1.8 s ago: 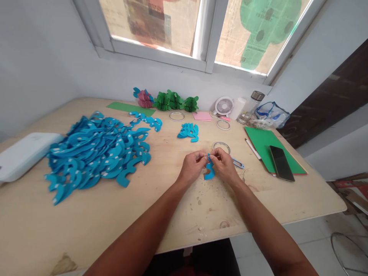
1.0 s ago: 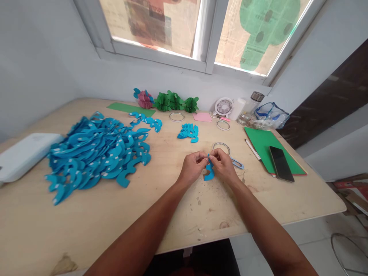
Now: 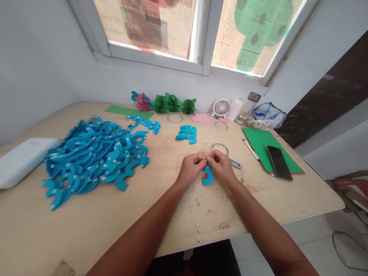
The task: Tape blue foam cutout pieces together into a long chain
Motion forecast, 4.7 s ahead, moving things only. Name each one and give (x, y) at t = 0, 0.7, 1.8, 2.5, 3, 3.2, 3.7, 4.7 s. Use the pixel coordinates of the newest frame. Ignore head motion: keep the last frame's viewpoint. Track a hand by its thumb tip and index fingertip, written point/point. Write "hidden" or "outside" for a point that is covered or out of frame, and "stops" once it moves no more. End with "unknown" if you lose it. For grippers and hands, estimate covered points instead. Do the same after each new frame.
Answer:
blue foam cutout chain piece: (208, 175) (207, 172) (197, 157) (200, 160) (200, 155) (201, 152) (199, 160) (198, 150)
small blue-handled snips: (235, 164) (235, 164) (225, 157) (224, 152) (219, 154) (218, 155) (215, 158) (223, 147)
thin white tape roll: (220, 150) (220, 150) (220, 150) (220, 150) (216, 150) (213, 149) (210, 152) (210, 148)
left hand: (208, 161)/(208, 164) (210, 165)/(209, 166) (197, 159)/(195, 155) (199, 160)/(205, 158) (200, 158)/(204, 151) (202, 159)/(204, 149) (206, 162)/(209, 152) (205, 156)/(203, 154)
right hand: (207, 159)/(208, 161) (209, 155)/(211, 161) (227, 161)/(227, 157) (220, 155)/(222, 155) (218, 158)/(217, 158) (216, 159)/(215, 159) (214, 163)/(213, 163) (225, 148)/(220, 156)

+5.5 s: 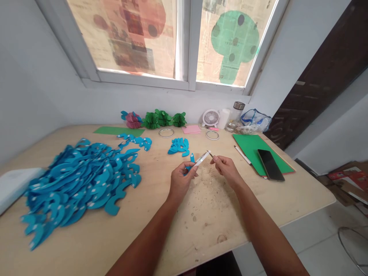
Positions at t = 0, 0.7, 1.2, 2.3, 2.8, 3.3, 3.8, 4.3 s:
blue foam cutout chain piece: (191, 163) (183, 165) (191, 165) stops
small blue-handled snips: (212, 156) (209, 158) (203, 163) stops
left hand: (198, 167)/(196, 166) (190, 165)/(191, 164) (198, 168)/(198, 159) (198, 167)/(198, 163) (198, 166)/(198, 163) (197, 165)/(197, 164) (199, 167)/(199, 167) (199, 167)/(199, 166)
right hand: (214, 157)/(211, 165) (212, 160)/(210, 167) (205, 166)/(206, 173) (205, 166)/(206, 172) (205, 165)/(207, 173) (204, 166)/(205, 171) stops

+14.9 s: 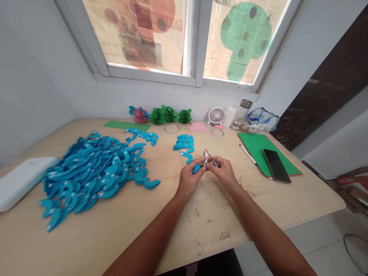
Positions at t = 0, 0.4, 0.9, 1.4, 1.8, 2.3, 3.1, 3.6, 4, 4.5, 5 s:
blue foam cutout chain piece: (194, 165) (196, 166) (194, 166) (190, 165) (189, 165) (188, 166) (186, 161) (186, 161) (187, 163) stops
small blue-handled snips: (213, 160) (215, 157) (222, 155) (216, 158) (208, 162) (205, 165) (205, 167) (205, 167) (213, 160) (217, 161) hidden
thin white tape roll: (206, 159) (208, 159) (222, 150) (214, 159) stops
left hand: (209, 168)/(208, 160) (210, 170)/(208, 159) (207, 168)/(206, 162) (204, 166)/(204, 163) (201, 165)/(201, 162) (199, 165)/(200, 164) (197, 166)/(200, 162) (196, 166)/(199, 165) (196, 165)/(198, 165) (197, 165)/(199, 166) (200, 166)/(200, 166)
right hand: (206, 164)/(205, 164) (208, 162)/(209, 163) (219, 158)/(219, 159) (216, 162)/(217, 158) (211, 166)/(211, 163) (209, 169)/(208, 166) (209, 171)/(208, 168) (209, 172)/(207, 168) (215, 165)/(215, 162) (218, 165)/(220, 166) (207, 166)/(205, 167)

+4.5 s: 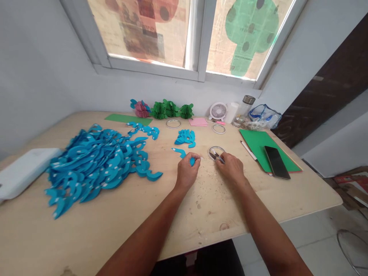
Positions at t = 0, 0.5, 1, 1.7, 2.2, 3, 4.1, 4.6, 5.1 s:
blue foam cutout chain piece: (189, 158) (190, 159) (192, 160) (202, 163) (216, 158) (209, 163) (204, 156) stops
left hand: (198, 160)/(200, 160) (202, 160)/(202, 160) (203, 161)/(205, 161) (210, 175)/(212, 176) (213, 173)/(212, 173) (207, 161)/(207, 153) (199, 158)/(190, 144) (199, 159)/(191, 144) (202, 163)/(198, 145)
right hand: (219, 161)/(221, 161) (208, 161)/(206, 162) (208, 162)/(208, 164) (209, 157)/(206, 160) (220, 150)/(216, 154) (216, 154)/(209, 158) (214, 153)/(210, 155) (210, 157)/(206, 157) (210, 157)/(205, 155)

